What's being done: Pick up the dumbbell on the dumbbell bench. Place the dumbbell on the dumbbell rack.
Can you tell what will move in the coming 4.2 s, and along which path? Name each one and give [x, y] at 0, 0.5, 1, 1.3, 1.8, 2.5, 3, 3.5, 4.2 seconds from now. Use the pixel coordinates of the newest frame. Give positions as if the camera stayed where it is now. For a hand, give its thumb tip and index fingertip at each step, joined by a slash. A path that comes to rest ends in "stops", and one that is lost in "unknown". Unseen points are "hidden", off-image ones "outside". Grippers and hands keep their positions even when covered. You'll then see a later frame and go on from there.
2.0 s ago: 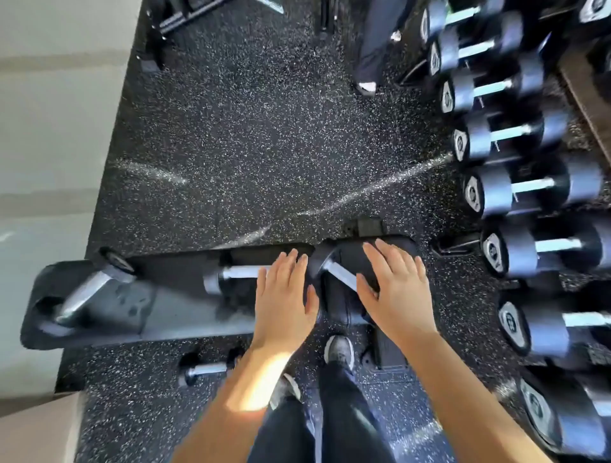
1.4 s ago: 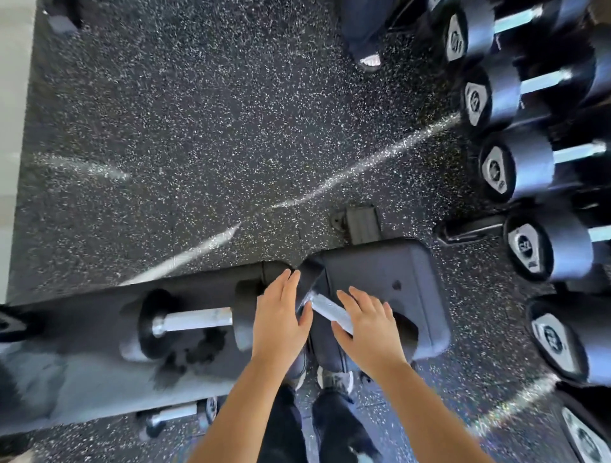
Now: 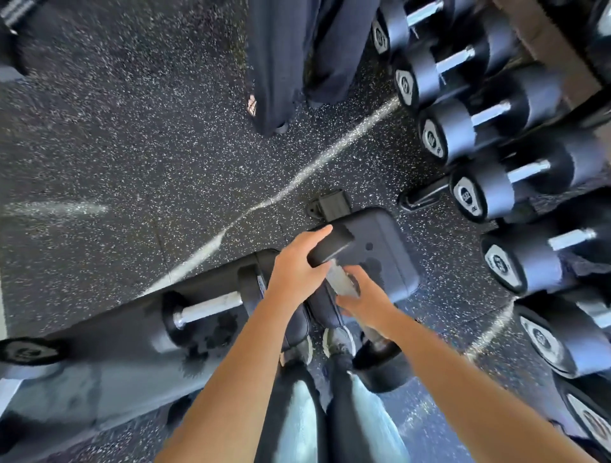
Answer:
black dumbbell marked 4: [353, 305] [454, 379] outside outside outside outside outside outside outside
left hand: [330, 261]/[331, 224] [455, 289]/[478, 231] outside outside unknown
right hand: [338, 299]/[339, 272] [430, 360]/[436, 306] outside outside outside outside outside outside outside

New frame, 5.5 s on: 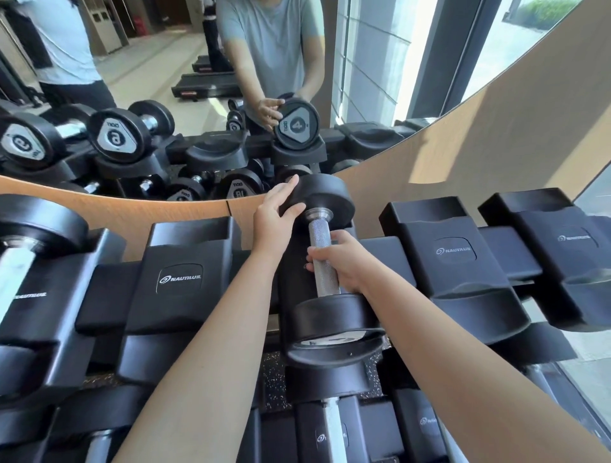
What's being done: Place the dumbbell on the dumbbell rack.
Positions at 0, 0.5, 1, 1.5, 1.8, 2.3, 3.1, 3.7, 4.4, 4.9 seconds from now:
left hand: [300, 208]/[294, 178] [318, 292]/[313, 255] [328, 331]/[321, 290] [318, 321]/[316, 279] [323, 326]/[314, 280] [335, 327]/[326, 281] [325, 328]/[322, 288] [331, 330]/[317, 293] [302, 352]/[291, 311] outside
right hand: [305, 252]/[314, 241] [324, 274]/[329, 248] [350, 334]/[354, 291] [348, 331]/[356, 302] [345, 329]/[344, 282] [352, 326]/[351, 293] [355, 326]/[352, 291] [365, 329]/[364, 300] [373, 344]/[375, 298] outside/[370, 439]

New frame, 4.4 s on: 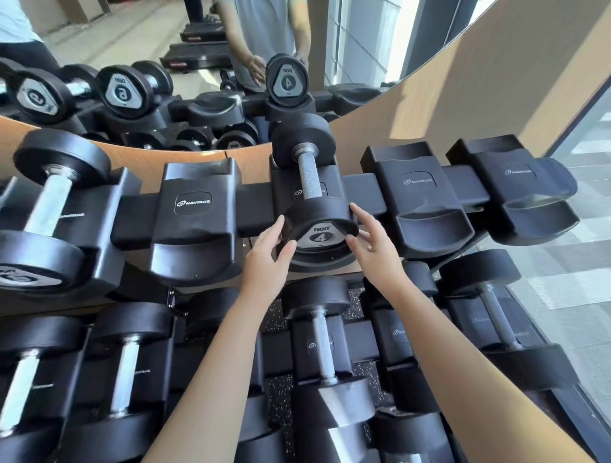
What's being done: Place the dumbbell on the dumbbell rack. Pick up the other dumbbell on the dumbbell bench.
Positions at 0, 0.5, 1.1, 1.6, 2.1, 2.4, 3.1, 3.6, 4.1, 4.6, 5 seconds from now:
left hand: [293, 243]/[284, 216] [302, 336]/[293, 310] outside unknown
right hand: [346, 237]/[348, 205] [340, 326]/[340, 290] outside unknown

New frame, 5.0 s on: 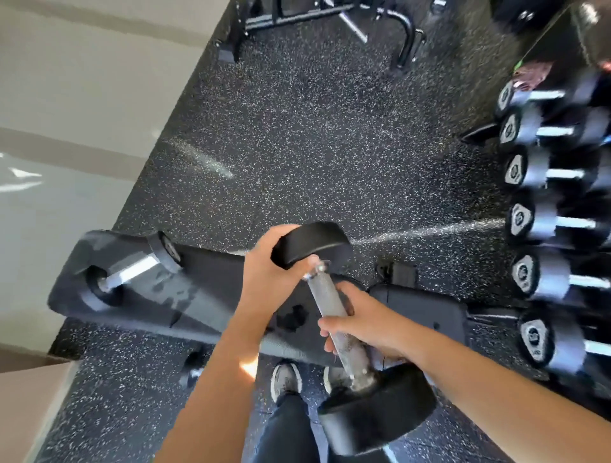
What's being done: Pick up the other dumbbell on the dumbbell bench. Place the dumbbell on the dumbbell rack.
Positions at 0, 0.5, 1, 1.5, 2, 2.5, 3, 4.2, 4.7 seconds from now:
black dumbbell marked 4: [339, 329] [580, 421] outside hidden outside outside outside outside outside
left hand: [320, 259]/[306, 230] outside unknown
right hand: [318, 324]/[319, 296] [530, 379]/[539, 308] outside unknown

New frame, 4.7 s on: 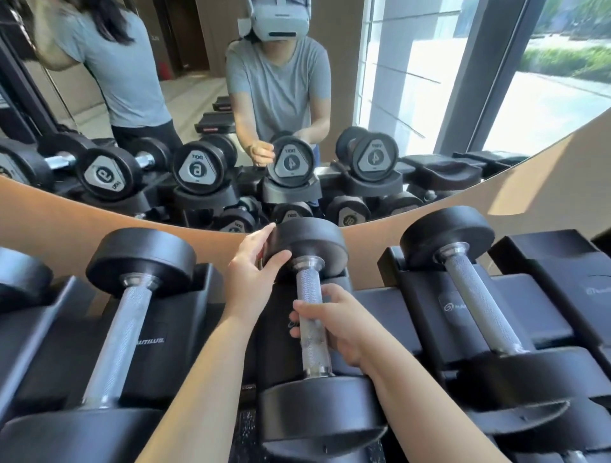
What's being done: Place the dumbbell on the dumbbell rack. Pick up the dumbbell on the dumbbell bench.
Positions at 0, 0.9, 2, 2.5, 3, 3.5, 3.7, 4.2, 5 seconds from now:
left hand: [288, 250]/[276, 218] [309, 440]/[291, 379] outside unknown
right hand: [289, 304]/[298, 293] [335, 413]/[332, 375] outside outside unknown

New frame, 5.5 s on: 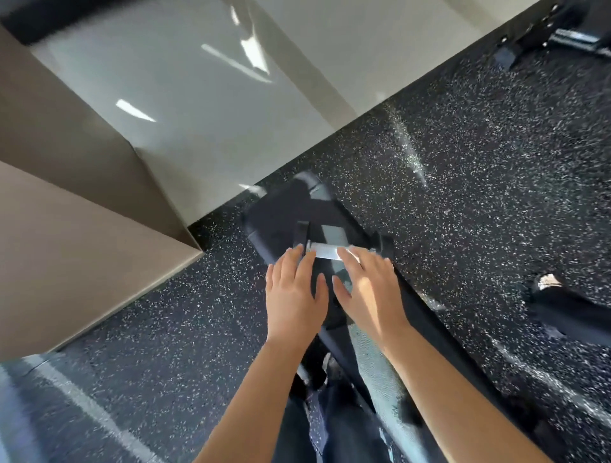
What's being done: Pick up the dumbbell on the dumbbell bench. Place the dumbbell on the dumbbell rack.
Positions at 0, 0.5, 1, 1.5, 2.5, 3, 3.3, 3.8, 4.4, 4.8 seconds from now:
small black dumbbell with thin heads: [339, 252] [340, 253] [340, 258] [366, 297] hidden hidden hidden hidden hidden hidden
left hand: [319, 276]/[311, 256] [310, 255]/[296, 231] [308, 261]/[293, 234] [325, 270]/[320, 234] unknown
right hand: [338, 275]/[342, 256] [320, 254]/[324, 240] [327, 265]/[322, 253] [349, 292]/[346, 275] unknown

